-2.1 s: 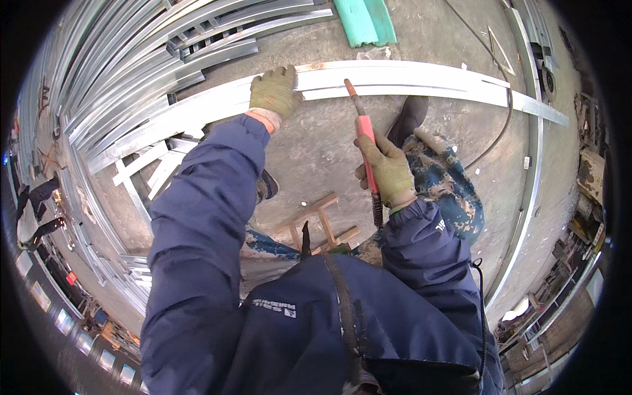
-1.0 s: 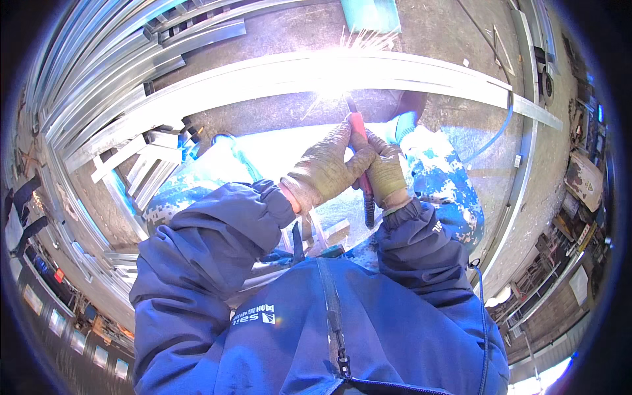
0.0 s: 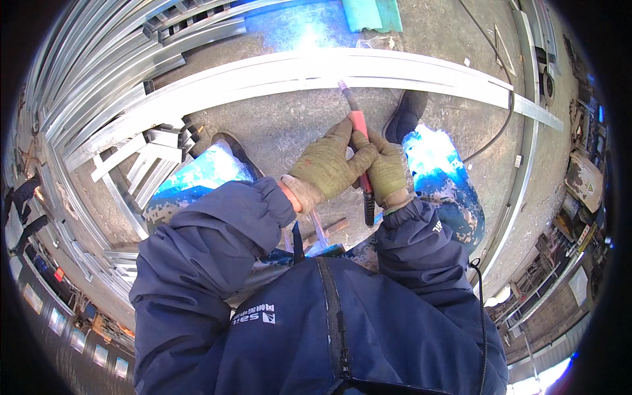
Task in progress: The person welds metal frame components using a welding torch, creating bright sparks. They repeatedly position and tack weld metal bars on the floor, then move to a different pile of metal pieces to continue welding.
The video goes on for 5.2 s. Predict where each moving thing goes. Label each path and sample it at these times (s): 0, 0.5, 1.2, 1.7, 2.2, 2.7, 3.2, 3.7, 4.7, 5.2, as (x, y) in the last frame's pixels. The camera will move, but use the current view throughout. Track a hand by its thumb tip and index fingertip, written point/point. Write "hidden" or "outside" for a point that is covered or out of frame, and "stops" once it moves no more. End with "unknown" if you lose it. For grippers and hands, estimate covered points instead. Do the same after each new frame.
left hand: (373, 153)/(350, 123) (372, 152)/(352, 123) (371, 151)/(350, 122) (372, 149)/(350, 122) (372, 148)/(349, 119) (372, 146)/(350, 117) (371, 147)/(348, 121) (370, 144)/(351, 120) stops

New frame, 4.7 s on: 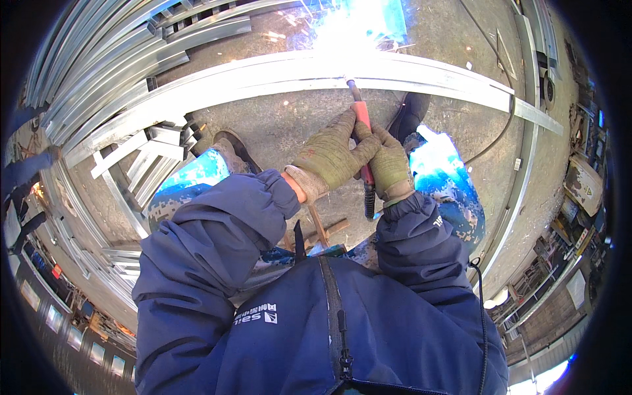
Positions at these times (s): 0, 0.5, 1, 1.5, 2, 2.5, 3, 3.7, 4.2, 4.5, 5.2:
red-handled welding torch: (361, 115) (360, 113) (363, 111) (357, 108) (359, 110) (361, 109) (362, 108) (362, 107) (361, 107) (385, 116) (371, 137)
left hand: (374, 143)/(353, 117) (374, 142)/(351, 114) (377, 142)/(351, 111) (374, 136)/(349, 108) (375, 139)/(348, 109) (376, 137)/(352, 109) (376, 136)/(353, 108) (377, 134)/(353, 106) (375, 134)/(355, 107) (334, 104)/(313, 70) (291, 92)/(294, 59)
right hand: (361, 123)/(352, 126) (361, 122)/(352, 122) (362, 119)/(355, 118) (358, 117)/(349, 119) (357, 120)/(349, 124) (360, 117)/(353, 115) (361, 116)/(353, 116) (361, 115)/(354, 113) (361, 115)/(353, 112) (383, 128)/(377, 122) (367, 152)/(370, 133)

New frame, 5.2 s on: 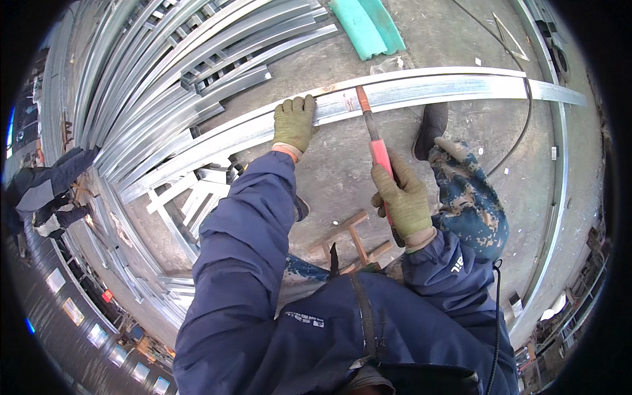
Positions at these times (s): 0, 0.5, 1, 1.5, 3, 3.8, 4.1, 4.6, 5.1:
red-handled welding torch: (380, 156) (384, 152) (380, 150) (373, 147) (375, 142) (372, 141) stops
left hand: (316, 127)/(311, 97) (312, 126)/(313, 100) (308, 113)/(298, 98) (365, 167)/(350, 133) (376, 171)/(364, 138) (373, 169)/(363, 138) (373, 168)/(364, 139) (373, 167)/(361, 135) (372, 164)/(361, 131)
right hand: (375, 170)/(381, 153) (377, 165)/(382, 148) (376, 161)/(378, 151) (374, 154)/(370, 157) (375, 150)/(369, 156) (373, 148)/(367, 155) (372, 148)/(366, 157) (372, 146)/(366, 154) (371, 144)/(366, 146)

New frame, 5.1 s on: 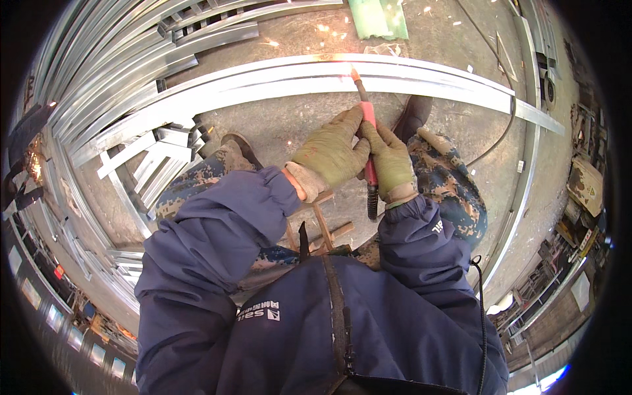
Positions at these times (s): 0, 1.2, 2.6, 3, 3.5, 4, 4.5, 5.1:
red-handled welding torch: (368, 115) (366, 113) (373, 113) (377, 118) (379, 118) (370, 127) (363, 127) (361, 125)
left hand: (367, 143)/(358, 107) (363, 141)/(356, 108) (346, 122)/(337, 88) (301, 80)/(294, 67) (295, 83)/(292, 67) (294, 85)/(291, 53) (336, 117)/(326, 88) (362, 160)/(351, 118)
right hand: (366, 122)/(357, 123) (366, 121)/(355, 128) (371, 122)/(365, 121) (376, 127)/(371, 122) (378, 128)/(371, 125) (368, 135)/(366, 129) (362, 134)/(357, 132) (362, 131)/(355, 132)

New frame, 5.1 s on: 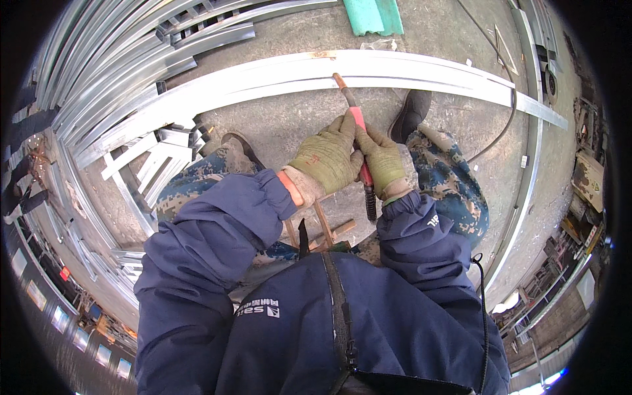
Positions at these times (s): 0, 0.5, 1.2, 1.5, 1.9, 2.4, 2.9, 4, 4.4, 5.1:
red-handled welding torch: (357, 119) (355, 119) (356, 117) (356, 116) (356, 115) (358, 113) (355, 112) (356, 110) stops
left hand: (357, 155)/(346, 113) (358, 154)/(346, 113) (356, 153)/(346, 112) (358, 151)/(348, 110) (357, 151)/(345, 110) (357, 149)/(348, 109) (356, 148)/(345, 109) (357, 145)/(345, 106) (356, 144)/(345, 105) (356, 140)/(345, 101)

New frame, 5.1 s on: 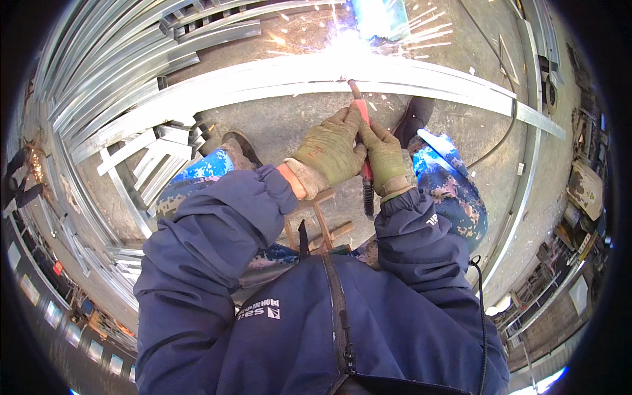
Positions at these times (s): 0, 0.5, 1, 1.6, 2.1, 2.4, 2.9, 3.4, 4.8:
red-handled welding torch: (361, 112) (363, 112) (365, 112) (363, 110) (363, 109) (365, 108) (365, 108) (367, 107) (384, 131)
left hand: (362, 146)/(353, 107) (363, 148)/(355, 109) (364, 146)/(358, 109) (362, 145)/(355, 107) (363, 145)/(354, 105) (364, 143)/(355, 105) (364, 143)/(357, 104) (365, 142)/(357, 103) (297, 94)/(308, 67)
right hand: (362, 120)/(353, 121) (365, 121)/(354, 122) (366, 120)/(355, 121) (363, 118)/(355, 119) (363, 118)/(355, 118) (365, 116)/(356, 116) (364, 116)/(356, 116) (367, 114)/(359, 113) (382, 142)/(380, 132)

